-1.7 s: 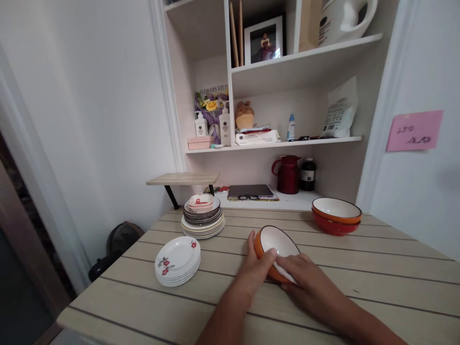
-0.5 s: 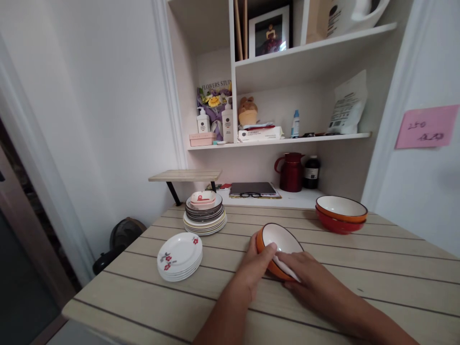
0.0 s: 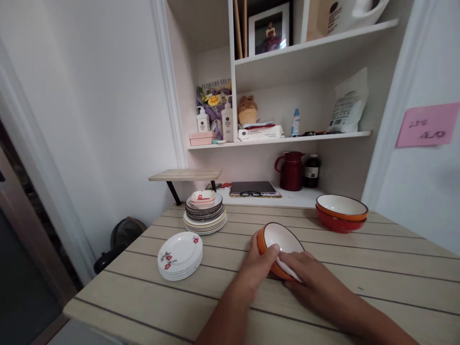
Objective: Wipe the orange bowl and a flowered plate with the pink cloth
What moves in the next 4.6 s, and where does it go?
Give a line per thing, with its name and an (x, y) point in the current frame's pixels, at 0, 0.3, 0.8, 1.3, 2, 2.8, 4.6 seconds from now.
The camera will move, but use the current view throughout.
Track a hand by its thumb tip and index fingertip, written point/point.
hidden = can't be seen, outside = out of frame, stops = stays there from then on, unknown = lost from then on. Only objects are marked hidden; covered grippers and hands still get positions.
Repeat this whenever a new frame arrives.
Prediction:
right hand: (290, 282)/(274, 269) (291, 283)/(272, 267) (298, 279)/(272, 266) (290, 275)/(271, 263) (295, 281)/(270, 266) (296, 282)/(272, 267) (291, 278)/(267, 252)

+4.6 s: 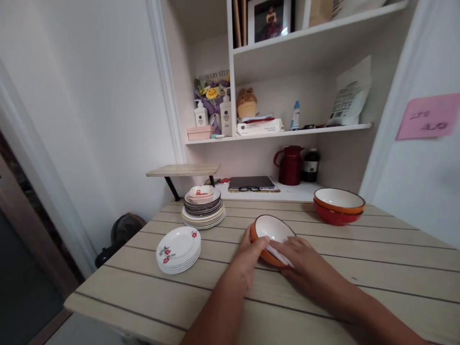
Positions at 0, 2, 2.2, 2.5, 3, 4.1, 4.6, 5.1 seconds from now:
left hand: (270, 238)/(263, 223) (261, 228)/(254, 219) (257, 224)/(243, 216) (260, 225)/(247, 217) (265, 231)/(257, 219) (259, 227)/(253, 215) (265, 235)/(261, 219) (253, 227)/(261, 220)
right hand: (286, 269)/(263, 245) (291, 264)/(268, 253) (279, 268)/(263, 252) (275, 269)/(262, 248) (274, 273)/(259, 248) (274, 266)/(263, 249) (273, 267)/(262, 251) (292, 266)/(264, 255)

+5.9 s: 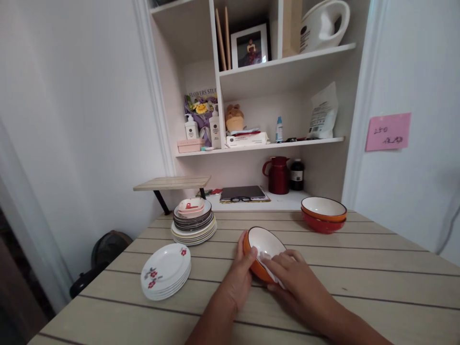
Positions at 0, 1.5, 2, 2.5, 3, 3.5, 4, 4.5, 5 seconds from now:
orange bowl with white inside: (264, 254) (263, 252) (261, 252) (252, 256) (257, 259) (262, 251) (263, 251) (262, 252) (269, 256)
pale pink cloth: (270, 268) (270, 266) (264, 270) (261, 273) (258, 282) (266, 265) (272, 262) (266, 265) (270, 280)
left hand: (254, 246)/(250, 230) (244, 239)/(244, 228) (252, 254)/(247, 232) (240, 240)/(242, 235) (246, 243)/(244, 233) (254, 243)/(244, 228) (258, 247)/(246, 228) (257, 251)/(246, 228) (262, 257)/(253, 230)
right hand: (271, 282)/(257, 266) (275, 281)/(258, 265) (275, 275)/(256, 268) (282, 269)/(268, 269) (270, 285)/(248, 271) (265, 276)/(256, 262) (267, 259)/(271, 272) (280, 278)/(256, 269) (273, 288)/(267, 283)

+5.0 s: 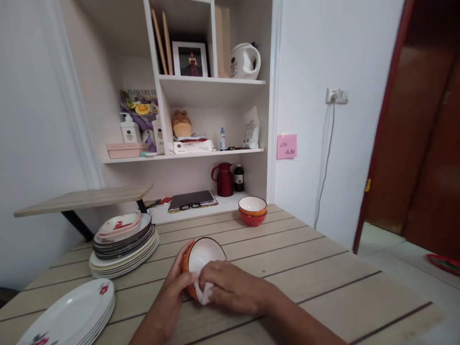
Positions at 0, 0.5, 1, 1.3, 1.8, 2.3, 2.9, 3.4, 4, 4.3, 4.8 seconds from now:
pale pink cloth: (204, 291) (204, 282) (201, 281) (203, 276) (205, 276) (201, 279) (202, 279) (203, 285) (208, 270) (206, 277) (206, 279)
left hand: (196, 270)/(193, 242) (189, 270)/(188, 243) (186, 253)/(188, 241) (195, 260)/(190, 242) (189, 256)/(188, 242) (192, 256)/(189, 241) (186, 252)/(186, 243) (185, 252)/(184, 242) (196, 256)/(192, 241) (195, 256)/(193, 241) (193, 253)/(186, 241)
right hand: (205, 300)/(201, 297) (209, 289)/(200, 285) (207, 301)/(202, 292) (199, 301)/(197, 288) (222, 285)/(204, 284) (194, 300)/(193, 286) (208, 302)/(203, 294) (206, 308)/(199, 294) (201, 291)/(198, 281) (205, 322)/(201, 291) (209, 297)/(200, 287)

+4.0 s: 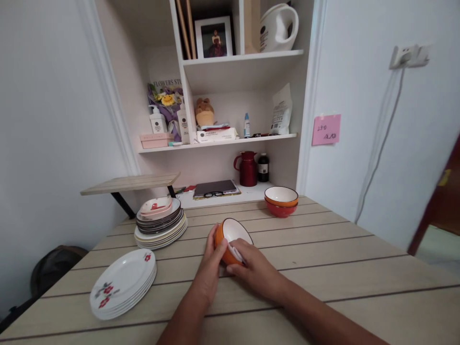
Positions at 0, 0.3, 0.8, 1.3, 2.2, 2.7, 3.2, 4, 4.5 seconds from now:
pale pink cloth: (236, 252) (234, 258) (234, 260) (240, 260) (242, 258) (236, 259) (241, 259) (233, 267) (231, 262)
left hand: (225, 238)/(218, 224) (224, 238)/(221, 224) (222, 235)/(213, 224) (223, 237)/(217, 224) (228, 241)/(218, 225) (223, 237)/(213, 224) (225, 238)/(217, 225) (223, 240)/(216, 224) (220, 235)/(208, 222)
right hand: (230, 269)/(226, 261) (234, 297)/(230, 270) (238, 276)/(229, 266) (246, 284)/(230, 263) (239, 282)/(235, 263) (228, 269)/(226, 262) (247, 270)/(238, 264) (237, 284)/(227, 270) (236, 273)/(222, 263)

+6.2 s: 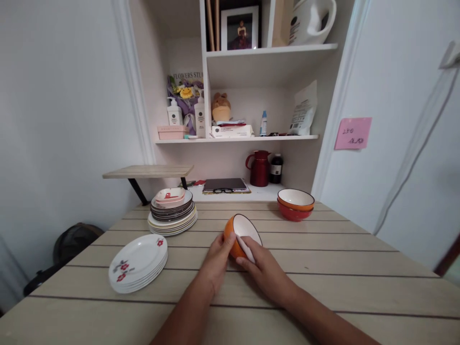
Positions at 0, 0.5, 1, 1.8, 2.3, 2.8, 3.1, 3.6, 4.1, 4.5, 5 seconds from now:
orange bowl with white inside: (243, 239) (237, 237) (237, 240) (237, 239) (236, 242) (239, 243) (237, 243) (236, 243) (238, 246) (232, 244) (233, 238)
pale pink cloth: (246, 248) (242, 246) (240, 256) (241, 259) (250, 233) (236, 249) (234, 261) (234, 260) (240, 257) (235, 255) (235, 252)
left hand: (236, 232)/(239, 230) (229, 229)/(229, 224) (234, 237)/(221, 220) (231, 240)/(223, 221) (231, 238)/(223, 221) (234, 241)/(226, 222) (231, 235)/(225, 222) (228, 234)/(227, 224) (230, 236)/(227, 223) (224, 235)/(227, 227) (217, 228)/(227, 222)
right hand: (238, 257)/(232, 247) (257, 258)/(240, 250) (242, 263)/(229, 253) (245, 274)/(240, 267) (258, 238)/(249, 235) (237, 250)/(237, 253) (229, 275)/(228, 264) (239, 279)/(232, 266) (248, 265)/(233, 268) (241, 261)/(231, 262) (240, 259)/(233, 262)

